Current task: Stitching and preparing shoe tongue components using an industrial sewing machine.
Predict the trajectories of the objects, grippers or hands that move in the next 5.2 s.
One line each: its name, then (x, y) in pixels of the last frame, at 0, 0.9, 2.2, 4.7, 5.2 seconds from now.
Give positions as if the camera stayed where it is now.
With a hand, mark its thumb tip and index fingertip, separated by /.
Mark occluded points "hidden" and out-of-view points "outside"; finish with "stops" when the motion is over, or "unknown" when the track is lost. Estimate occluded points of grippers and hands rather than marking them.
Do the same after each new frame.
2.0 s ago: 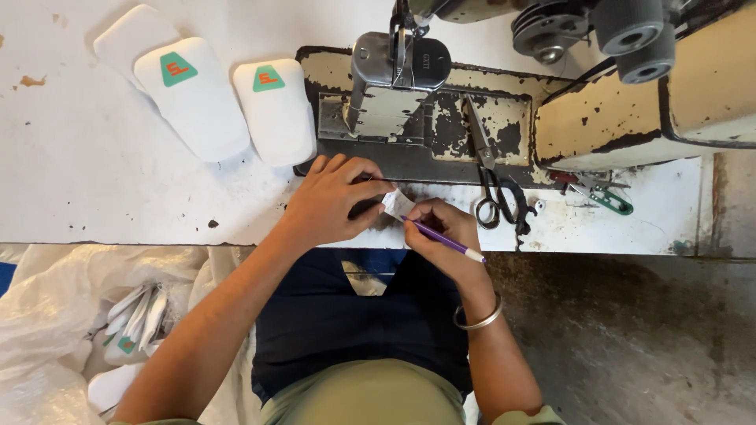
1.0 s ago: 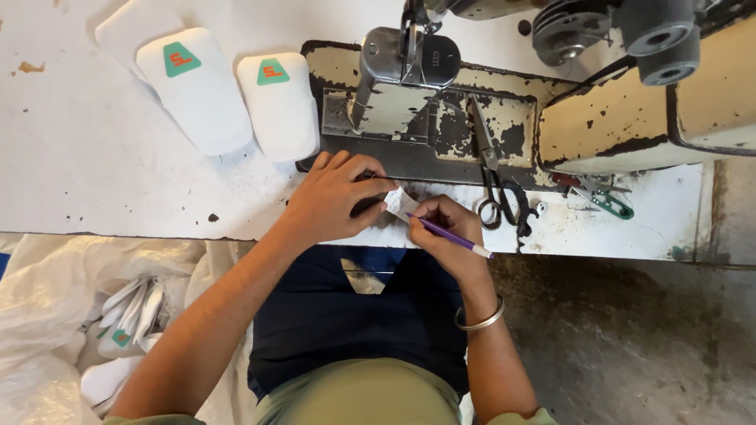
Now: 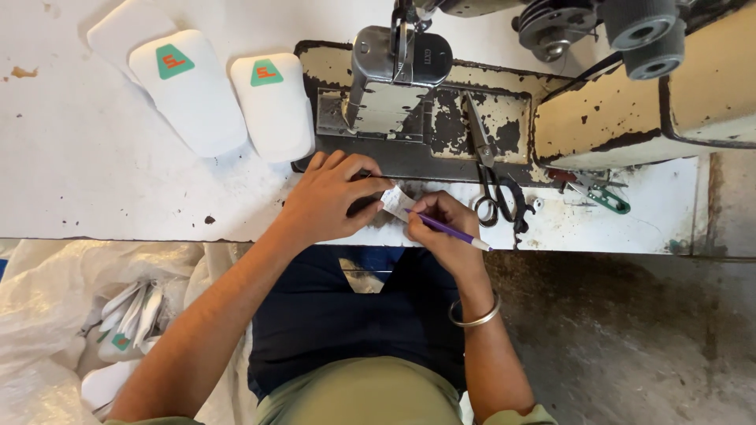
purple pen with white end: (446, 229) (449, 226) (478, 247) hidden hidden
small white paper slip: (398, 202) (398, 201) (410, 209) outside outside
right hand: (411, 216)/(416, 210) (412, 212)/(419, 207) (518, 221)/(481, 265) outside outside

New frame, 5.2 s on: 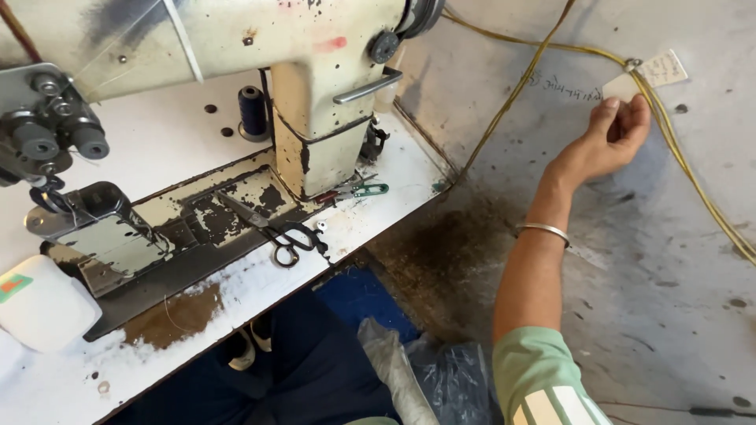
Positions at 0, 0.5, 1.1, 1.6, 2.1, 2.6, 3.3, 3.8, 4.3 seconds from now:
right hand: (615, 104)/(637, 96) (402, 181)/(408, 183) (135, 377)/(139, 366) (202, 358)/(200, 348) (256, 315)/(251, 305) (208, 330)/(208, 320) (238, 320)/(233, 311) unknown

